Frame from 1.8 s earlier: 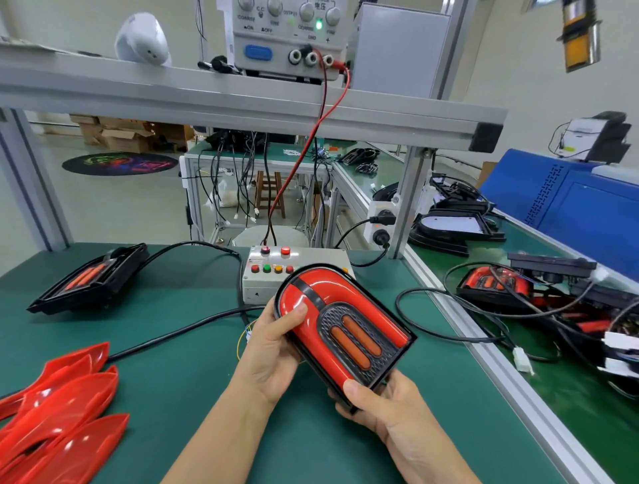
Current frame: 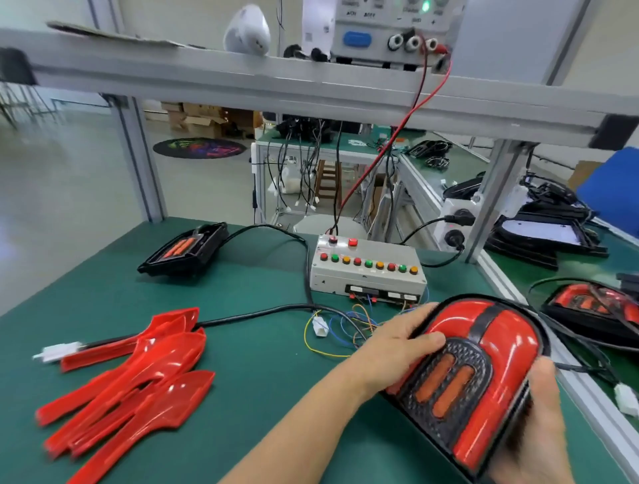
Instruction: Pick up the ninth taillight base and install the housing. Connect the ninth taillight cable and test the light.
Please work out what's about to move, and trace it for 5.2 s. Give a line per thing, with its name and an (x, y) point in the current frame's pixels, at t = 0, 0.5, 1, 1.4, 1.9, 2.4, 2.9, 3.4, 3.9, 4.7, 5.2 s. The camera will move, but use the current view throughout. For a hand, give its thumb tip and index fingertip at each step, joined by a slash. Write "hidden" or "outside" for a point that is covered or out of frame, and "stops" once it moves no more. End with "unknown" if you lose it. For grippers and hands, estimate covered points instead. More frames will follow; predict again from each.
red and black taillight: hidden hidden hidden (471, 374) (475, 375) (477, 372) (477, 373) (507, 373) outside (632, 354) (563, 383)
black taillight cable with white plug: (230, 319) (230, 319) (230, 319) (230, 319) (230, 319) (236, 320) (249, 285) (348, 257) (389, 308) (392, 330) (395, 317)

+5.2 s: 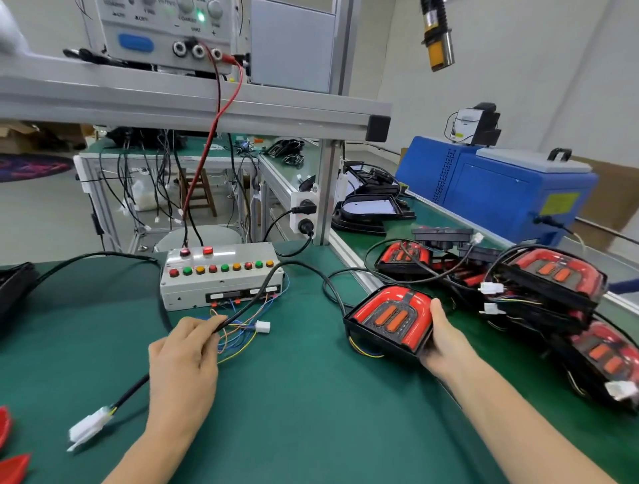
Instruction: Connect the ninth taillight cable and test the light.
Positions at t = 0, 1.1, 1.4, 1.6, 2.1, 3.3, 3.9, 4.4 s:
black taillight cable with white plug: (240, 312) (203, 326) (218, 322) (225, 317) (354, 328) (353, 329) (344, 331) (340, 332)
colored test wires with white connector: (263, 326) (263, 326) (263, 326) (263, 326) (263, 326) (237, 322) (233, 326) (235, 327)
left hand: (210, 338)/(226, 320) (236, 329)/(250, 336) (282, 356)/(291, 385) (290, 367)/(311, 362) (226, 324)/(243, 316) (241, 321)/(243, 313) (221, 330)/(226, 325) (234, 336)/(233, 328)
right hand: (427, 298)/(407, 312) (216, 316)/(207, 308) (189, 333)/(181, 306) (198, 330)/(179, 313) (271, 302)/(256, 292) (273, 321)/(269, 325) (262, 324)/(256, 332) (261, 319)/(253, 331)

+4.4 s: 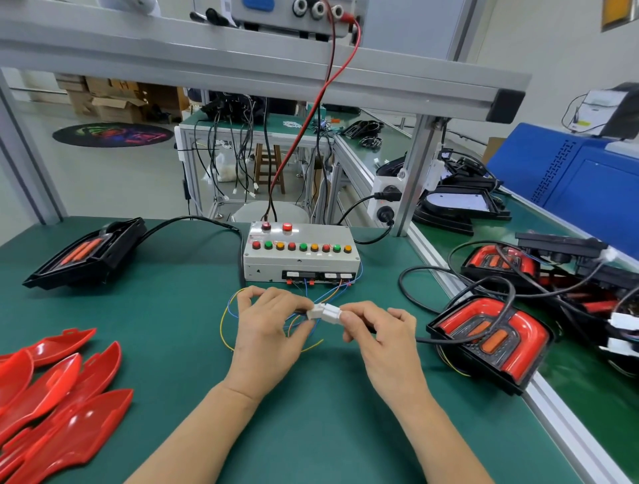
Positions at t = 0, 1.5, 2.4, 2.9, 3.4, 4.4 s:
red and black taillight: (491, 339) (491, 339) (491, 339) (491, 339) (485, 338) (443, 297)
black taillight cable with white plug: (431, 340) (420, 328) (398, 329) (358, 314) stops
colored test wires with white connector: (316, 311) (313, 335) (297, 349) (326, 320) stops
left hand: (312, 319)/(312, 311) (320, 337)/(306, 338) (244, 266)/(255, 232) (247, 272)/(255, 238) (391, 324)/(396, 278) (400, 351)/(403, 318)
right hand: (343, 308)/(334, 318) (324, 330)/(321, 329) (318, 348)/(300, 336) (420, 319)/(418, 289) (521, 336)/(557, 353) (472, 296)/(446, 285)

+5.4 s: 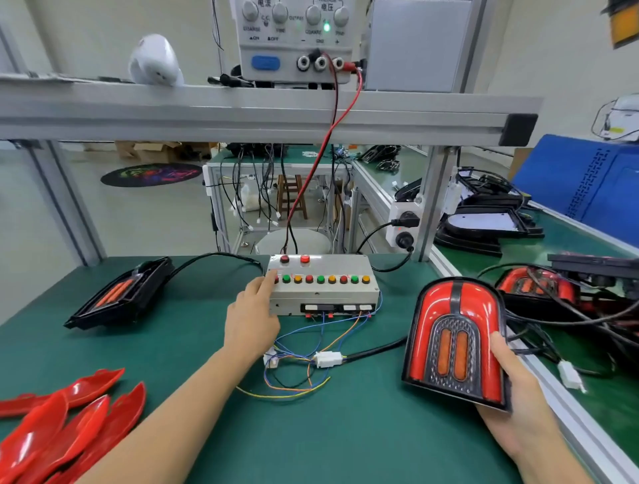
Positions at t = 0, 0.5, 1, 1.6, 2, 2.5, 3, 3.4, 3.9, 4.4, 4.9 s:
left hand: (266, 314)/(271, 267) (261, 312)/(271, 272) (263, 302)/(274, 270) (265, 304)/(273, 270) (264, 306)/(273, 269) (363, 299)/(342, 263) (374, 299)/(344, 265) (384, 309)/(349, 269) (379, 314)/(353, 272) (374, 323)/(354, 272) (370, 323)/(354, 275)
right hand: (490, 333)/(459, 324) (491, 332)/(458, 322) (504, 332)/(469, 325) (503, 332)/(469, 324) (502, 333)/(469, 324) (501, 331)/(469, 319) (503, 330)/(471, 319) (502, 329)/(467, 320) (507, 327)/(469, 317) stops

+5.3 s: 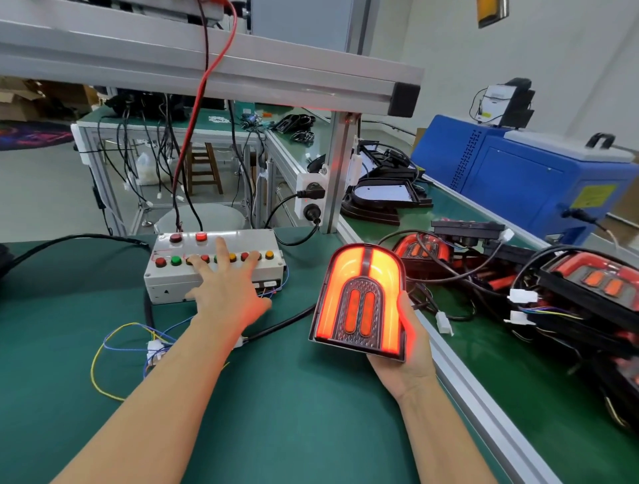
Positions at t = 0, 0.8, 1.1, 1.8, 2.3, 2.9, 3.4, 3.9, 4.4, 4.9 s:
red and black taillight: (361, 300) (360, 300) (360, 300) (360, 299) (361, 299) (363, 301) (364, 302) (369, 309) (365, 317) (365, 319)
left hand: (270, 299)/(256, 251) (266, 298)/(256, 250) (270, 291)/(257, 246) (268, 291)/(256, 242) (272, 285)/(258, 243) (274, 283)/(260, 243) stops

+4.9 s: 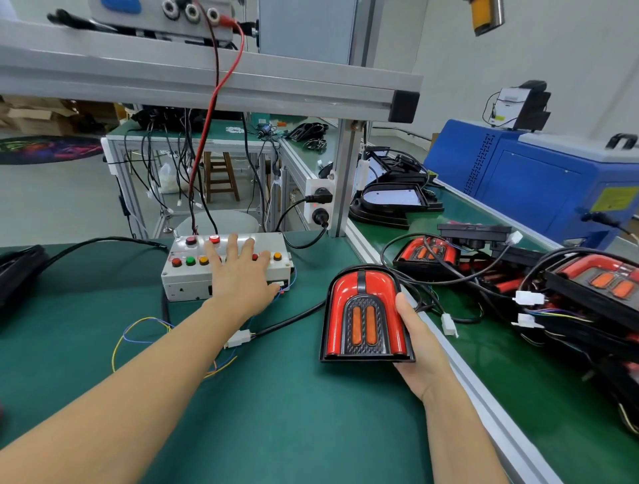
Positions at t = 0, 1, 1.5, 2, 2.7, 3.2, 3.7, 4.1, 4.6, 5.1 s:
black taillight cable with white plug: (290, 321) (290, 321) (290, 321) (295, 315) (297, 319) (295, 320) (304, 311) (262, 334) (297, 315) (312, 315)
colored test wires with white connector: (235, 340) (229, 338) (229, 339) (228, 338) (226, 342) (223, 344) (214, 343) (246, 341) (234, 338) (222, 335)
left hand: (281, 278)/(268, 247) (223, 340)/(226, 323) (224, 335)/(230, 327) (227, 338)/(233, 329) (222, 350)/(221, 351) (217, 341)/(213, 354) (190, 365)/(199, 350) (237, 362)/(249, 339) (247, 362)/(259, 337) (292, 322)/(305, 334)
right hand: (396, 293)/(368, 295) (393, 297)/(383, 302) (357, 296)/(369, 278) (240, 338)/(227, 321) (232, 333)/(222, 328) (233, 336)/(222, 334) (261, 345)/(243, 342) (285, 341)/(261, 311) (388, 326)/(399, 319) (380, 333)/(382, 309)

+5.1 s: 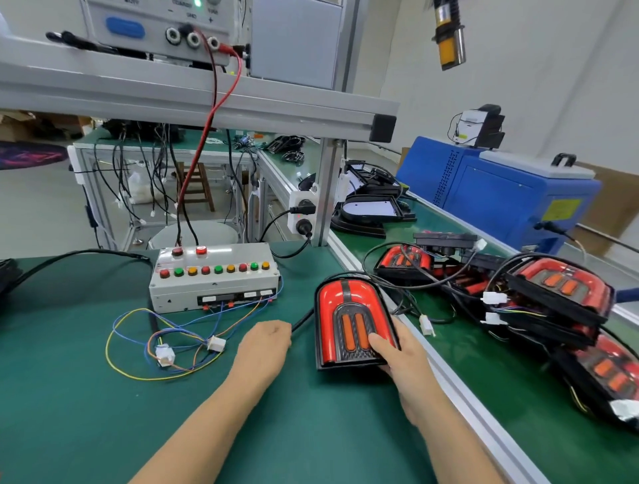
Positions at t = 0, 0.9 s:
red and black taillight: (353, 324) (331, 330)
black taillight cable with white plug: (303, 320) (387, 314)
left hand: (283, 328)/(296, 340) (312, 334)/(316, 329)
right hand: (367, 335)/(368, 313) (381, 321)/(384, 305)

